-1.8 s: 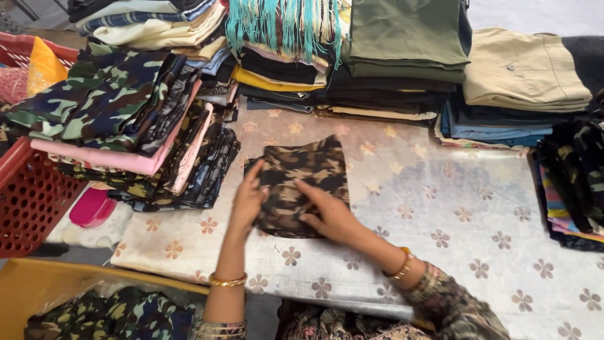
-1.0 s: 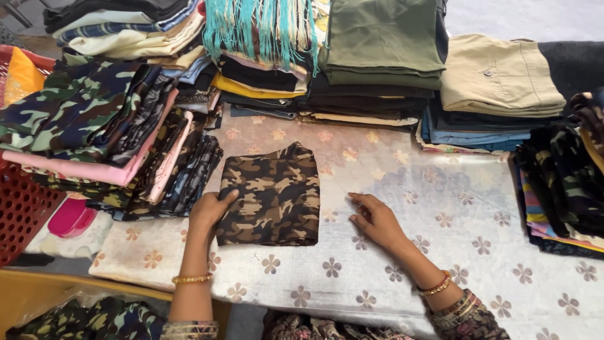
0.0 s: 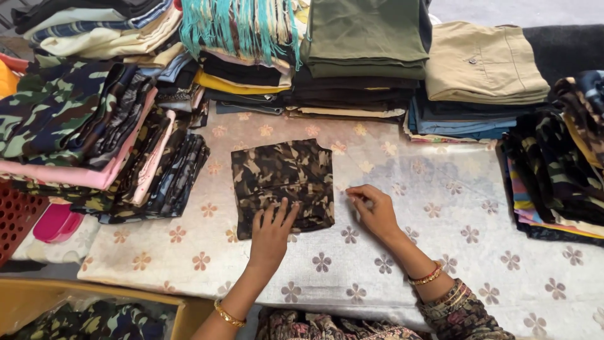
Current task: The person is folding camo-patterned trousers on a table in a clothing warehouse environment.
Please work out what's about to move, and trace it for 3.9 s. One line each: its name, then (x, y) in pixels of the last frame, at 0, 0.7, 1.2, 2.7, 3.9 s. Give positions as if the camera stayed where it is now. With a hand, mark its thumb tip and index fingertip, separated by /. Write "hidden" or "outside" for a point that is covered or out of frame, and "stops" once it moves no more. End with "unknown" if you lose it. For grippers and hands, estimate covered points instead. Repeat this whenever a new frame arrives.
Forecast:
brown camo trousers: (283, 187) (282, 189) (284, 186) outside (11, 110)
left hand: (274, 228)/(296, 202) (285, 233)/(298, 208) (286, 216)/(298, 199) outside (111, 91)/(114, 67)
right hand: (351, 199)/(346, 191) (286, 177)/(279, 146) (331, 197)/(324, 163) (98, 124)/(102, 94) (314, 258)/(307, 247)

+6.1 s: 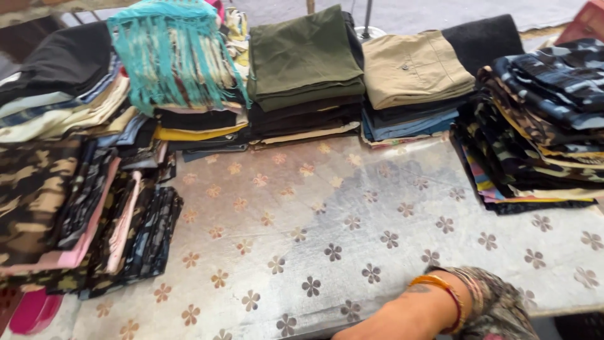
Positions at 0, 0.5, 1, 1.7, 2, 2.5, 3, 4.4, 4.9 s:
green camo trousers: hidden hidden hidden (269, 281) (264, 300) (259, 288) (314, 213) (371, 207) (366, 188)

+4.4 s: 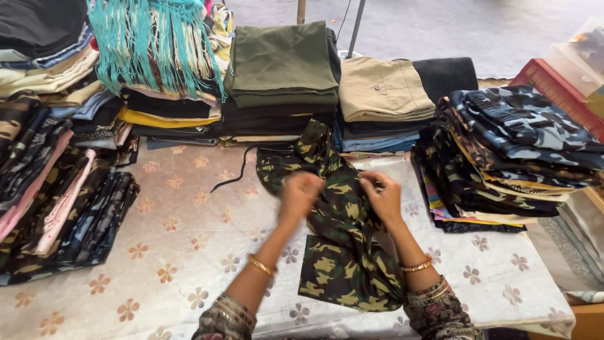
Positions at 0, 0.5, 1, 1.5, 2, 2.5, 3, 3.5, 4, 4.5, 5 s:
green camo trousers: (340, 212) (338, 194) (289, 206) (306, 201) (304, 202) (310, 202) (313, 203) (312, 198) (319, 201) (314, 203) (313, 203)
left hand: (318, 183)/(320, 184) (273, 168)/(268, 146) (190, 207)/(184, 191) (214, 240)/(218, 227) (206, 209)/(205, 200) (253, 213)/(270, 207) (198, 201)/(203, 193) (298, 215)/(311, 207) (212, 186)/(215, 179) (217, 189)/(225, 187) (226, 196)/(212, 185)
right hand: (361, 180)/(361, 174) (309, 244)/(299, 223) (344, 241)/(333, 191) (409, 196)/(400, 165) (277, 257)/(262, 233) (273, 256)/(265, 235) (273, 257)/(262, 236) (279, 253)/(272, 231) (275, 257)/(263, 236) stops

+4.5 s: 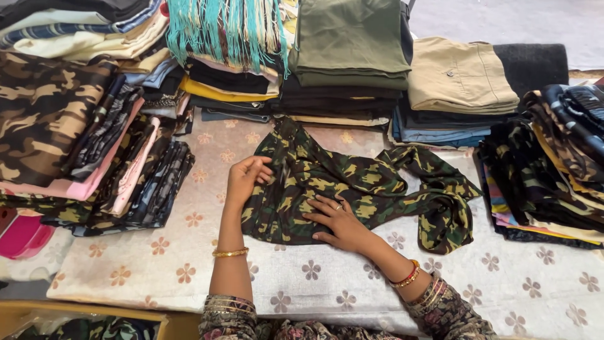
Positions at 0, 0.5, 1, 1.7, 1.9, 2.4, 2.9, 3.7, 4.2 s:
green camo trousers: (359, 189) (358, 189) (348, 192) (337, 194) (334, 197) (340, 194) (348, 195) (302, 192) (307, 185)
left hand: (261, 163)/(268, 162) (267, 171)/(255, 158) (273, 175)/(272, 164) (260, 178)/(261, 168) (254, 172)/(253, 160) (237, 172)/(233, 160) (247, 189)/(233, 149) (197, 187)/(182, 160) (255, 176)/(239, 156)
right hand: (314, 238)/(304, 217) (316, 237)/(307, 217) (356, 190)/(356, 170) (288, 141)/(289, 125) (281, 145)/(280, 130) (265, 228)/(257, 218) (266, 229)/(258, 216) (410, 219)/(416, 188) (482, 207)/(474, 193)

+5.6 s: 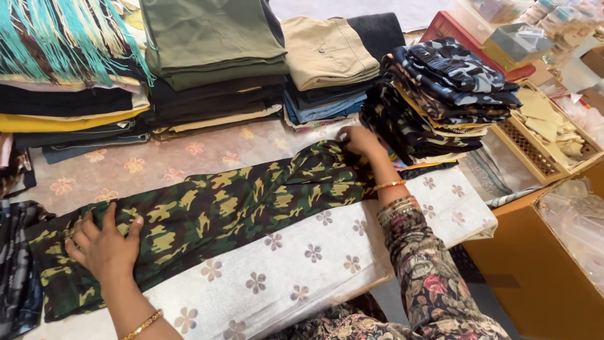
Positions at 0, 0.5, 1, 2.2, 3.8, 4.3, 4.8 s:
green camo trousers: (222, 210) (218, 210) (228, 203) (240, 201) (198, 235) (216, 219) (225, 212)
left hand: (141, 220)/(111, 208) (140, 220)/(109, 210) (136, 220)/(105, 212) (76, 277)/(5, 293) unknown
right hand: (351, 142)/(342, 134) (394, 169)/(390, 161) (399, 190)/(392, 167) (386, 174)/(380, 165) (365, 149)/(363, 143) (284, 187)/(274, 170) (356, 140)/(363, 129)

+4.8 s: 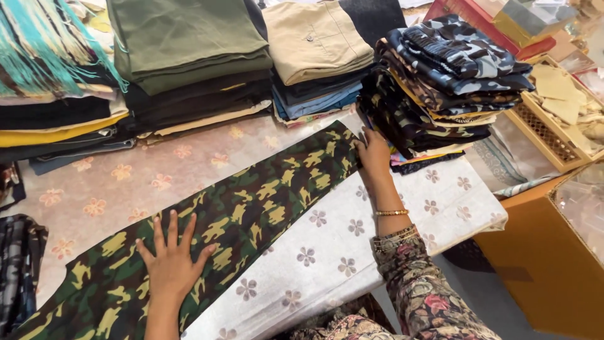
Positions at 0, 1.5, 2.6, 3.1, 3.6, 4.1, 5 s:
green camo trousers: (215, 227) (215, 225) (134, 288) (237, 227) (263, 208) (259, 201) (263, 207)
left hand: (214, 246)/(193, 214) (234, 275)/(227, 263) (169, 278)/(156, 260) (166, 275)/(153, 257) (159, 251)/(113, 235) (135, 233)/(117, 230) (144, 230)/(137, 220)
right hand: (352, 141)/(358, 128) (352, 153)/(358, 136) (263, 192)/(264, 158) (339, 143)/(333, 112) (316, 175)/(319, 152) (322, 169)/(317, 154) (308, 181)/(309, 169)

